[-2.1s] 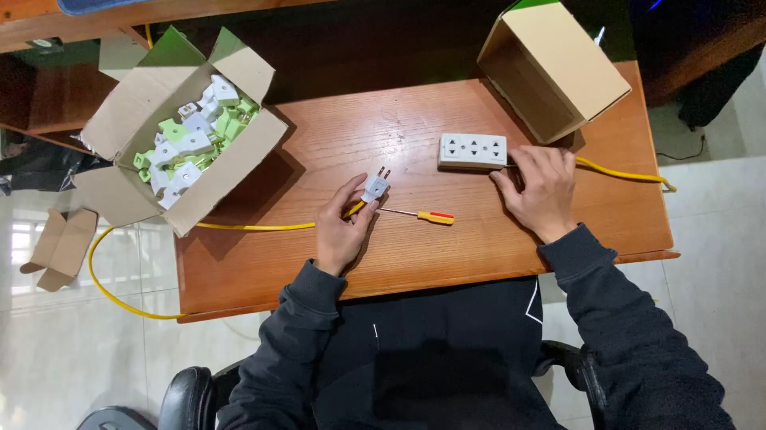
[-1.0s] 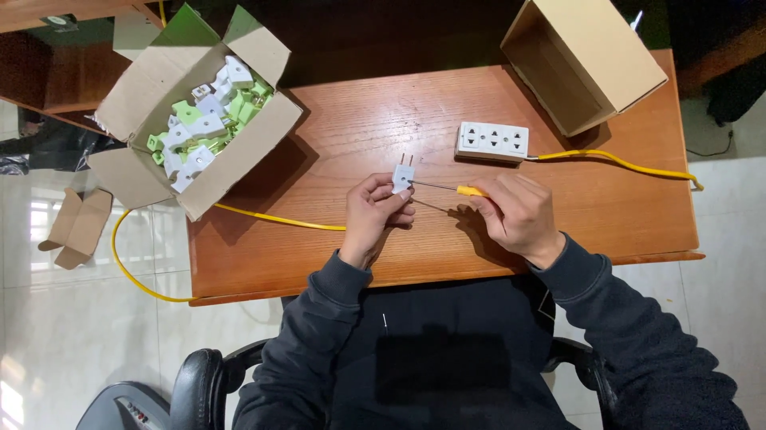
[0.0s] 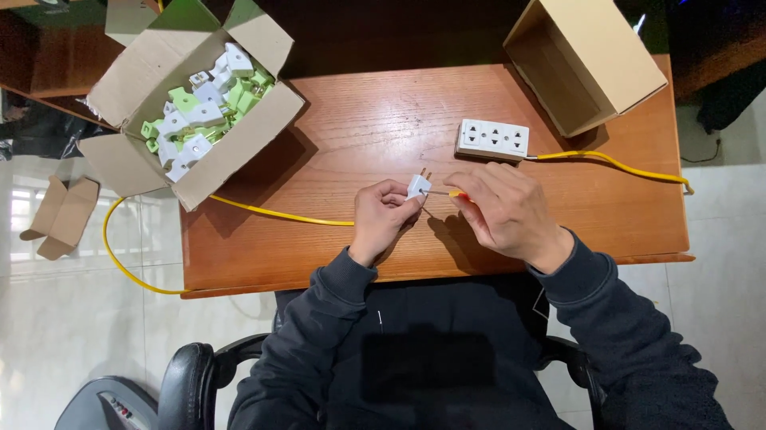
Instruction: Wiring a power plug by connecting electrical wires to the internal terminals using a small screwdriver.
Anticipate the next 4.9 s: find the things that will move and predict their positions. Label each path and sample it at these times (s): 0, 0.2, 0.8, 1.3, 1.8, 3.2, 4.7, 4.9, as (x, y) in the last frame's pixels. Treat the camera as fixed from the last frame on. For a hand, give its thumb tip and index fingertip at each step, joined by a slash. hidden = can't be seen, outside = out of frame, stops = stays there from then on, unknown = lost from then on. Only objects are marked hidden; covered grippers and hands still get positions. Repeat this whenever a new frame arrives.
right hand: (455, 198)/(447, 182) (450, 196)/(454, 189) (452, 206)/(462, 201) (445, 212)/(453, 185) (462, 197)/(450, 175) (450, 201)/(444, 172) (463, 190)/(455, 157) (449, 210)/(448, 160)

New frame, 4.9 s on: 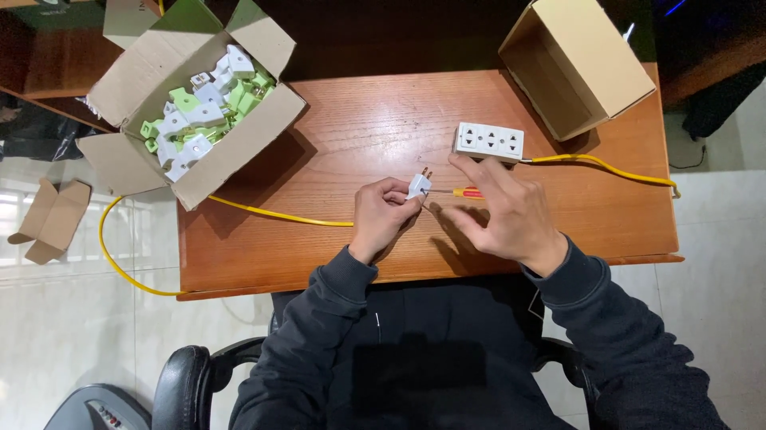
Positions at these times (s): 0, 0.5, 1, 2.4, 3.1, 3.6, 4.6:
yellow and red screwdriver: (456, 192) (458, 192) (456, 192) (436, 181) stops
left hand: (424, 202)/(419, 192) (424, 202)/(418, 192) (425, 204)/(420, 194) (421, 189)/(421, 187) (414, 183)/(423, 184) (418, 192)/(426, 182) (407, 186)/(410, 176)
right hand: (448, 211)/(448, 161) (460, 190)/(450, 164) (458, 204)/(447, 161) (417, 210)/(422, 171) (423, 202)/(426, 174) (424, 202)/(424, 172) (426, 205)/(429, 178)

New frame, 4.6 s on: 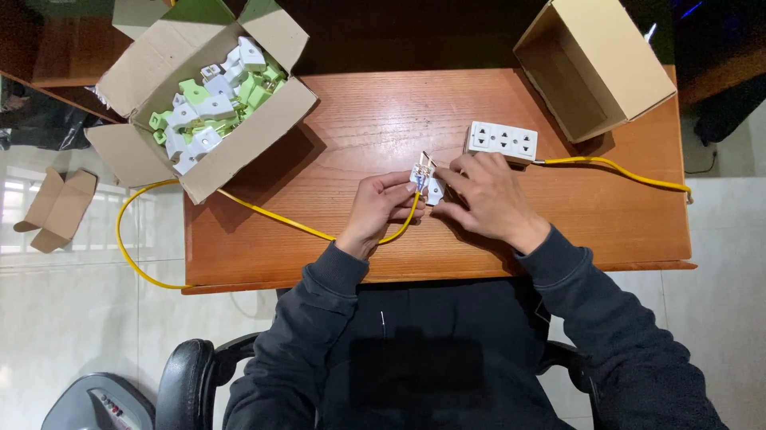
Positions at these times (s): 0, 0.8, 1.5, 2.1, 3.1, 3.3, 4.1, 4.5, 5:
yellow and red screwdriver: (444, 180) (444, 180) (444, 180) (453, 182) (468, 186) stops
brass plug pin: (421, 162) (429, 176) (428, 176) (426, 169) (416, 174) stops
brass plug pin: (429, 166) (437, 179) (433, 179) (428, 172) (421, 184) (421, 184) (423, 190) stops
right hand: (435, 205)/(438, 177) (432, 166)/(430, 166) (434, 168)/(431, 168) (456, 174)/(456, 170) (488, 190)/(488, 181) (487, 190)/(487, 181) (471, 194)/(471, 188) (478, 191)/(475, 186) (475, 189)/(467, 179)

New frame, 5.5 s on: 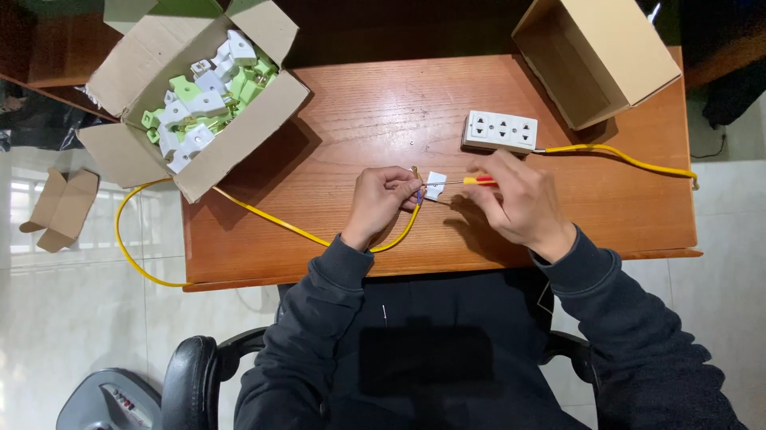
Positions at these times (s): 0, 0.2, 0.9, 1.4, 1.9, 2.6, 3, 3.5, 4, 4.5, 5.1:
left hand: (419, 182)/(420, 180) (420, 179)/(421, 180) (417, 178)/(418, 180) (418, 178)/(419, 178) (416, 177)/(417, 177) (419, 177)/(421, 174) (416, 177)/(418, 175) (418, 179)/(419, 175) (415, 177)/(416, 170) (405, 167)/(405, 161) (417, 164)/(418, 157)
right hand: (463, 184)/(469, 172) (466, 187)/(467, 188) (472, 181)/(469, 184) (462, 188)/(469, 191) (462, 188)/(464, 189) (464, 180)/(466, 176) (466, 182)/(464, 170) (473, 174)/(465, 160) (470, 175)/(464, 166) (463, 171)/(462, 166) (464, 185)/(449, 165)

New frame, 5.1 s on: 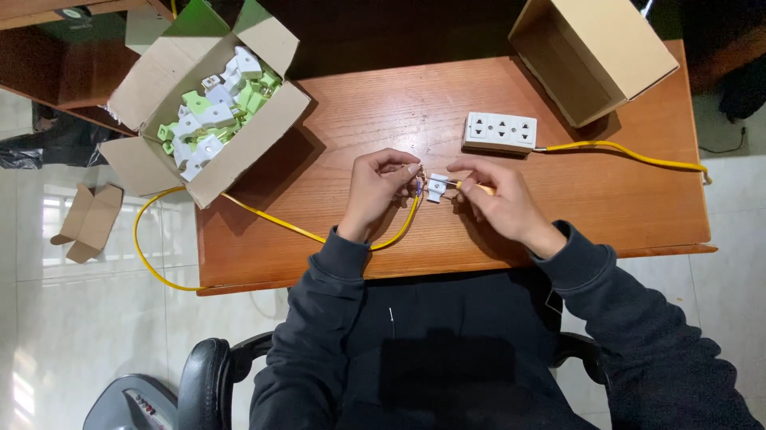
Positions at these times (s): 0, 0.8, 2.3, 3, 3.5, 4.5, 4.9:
yellow and red screwdriver: (462, 184) (441, 181) (461, 165) (455, 158) stops
white plug base shell: hidden (397, 185) (397, 185) (404, 188) (406, 189) (412, 177) (419, 183)
yellow power cable: (294, 228) (299, 224) (260, 221) (265, 217) stops
left hand: (417, 166)/(418, 159) (399, 161)/(402, 154) (368, 178)/(372, 168) (403, 194)/(407, 178) (411, 200)/(420, 182) (408, 182)/(402, 158) (413, 188)/(416, 170)
right hand: (463, 185)/(448, 166) (428, 186)/(432, 189) (463, 173)/(460, 148) (462, 175)/(465, 157) (414, 163)/(418, 152) (435, 186)/(431, 177) (436, 180)/(433, 169)

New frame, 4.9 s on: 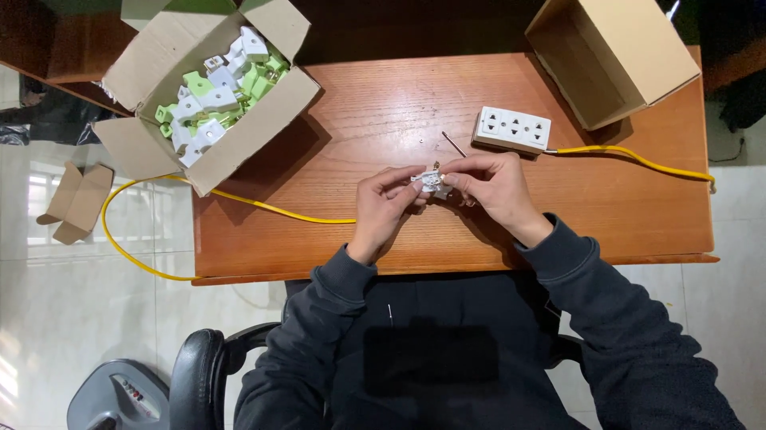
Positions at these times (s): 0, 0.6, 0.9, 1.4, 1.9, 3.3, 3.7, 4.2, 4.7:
yellow and red screwdriver: (463, 155) (463, 155) (463, 155) (482, 170) (498, 166) (471, 186) (476, 181) (473, 181) (473, 195)
white plug base shell: (427, 180) (424, 186) (419, 187) (413, 187) (413, 189) (418, 194) (418, 194) (422, 194) (429, 193)
left hand: (420, 185)/(423, 167) (431, 189)/(432, 169) (435, 185)/(433, 168) (431, 185)/(426, 169) (431, 187)/(427, 171) (433, 195)/(436, 178) (432, 196)/(436, 179) (440, 196)/(440, 177) (449, 206)/(444, 178)
right hand: (444, 178)/(441, 167) (440, 172)/(438, 168) (436, 176)/(433, 172) (479, 180)/(474, 157) (511, 168)/(505, 162) (470, 196)/(492, 177) (475, 184)/(496, 174) (449, 193)/(450, 186) (446, 188)/(447, 194)

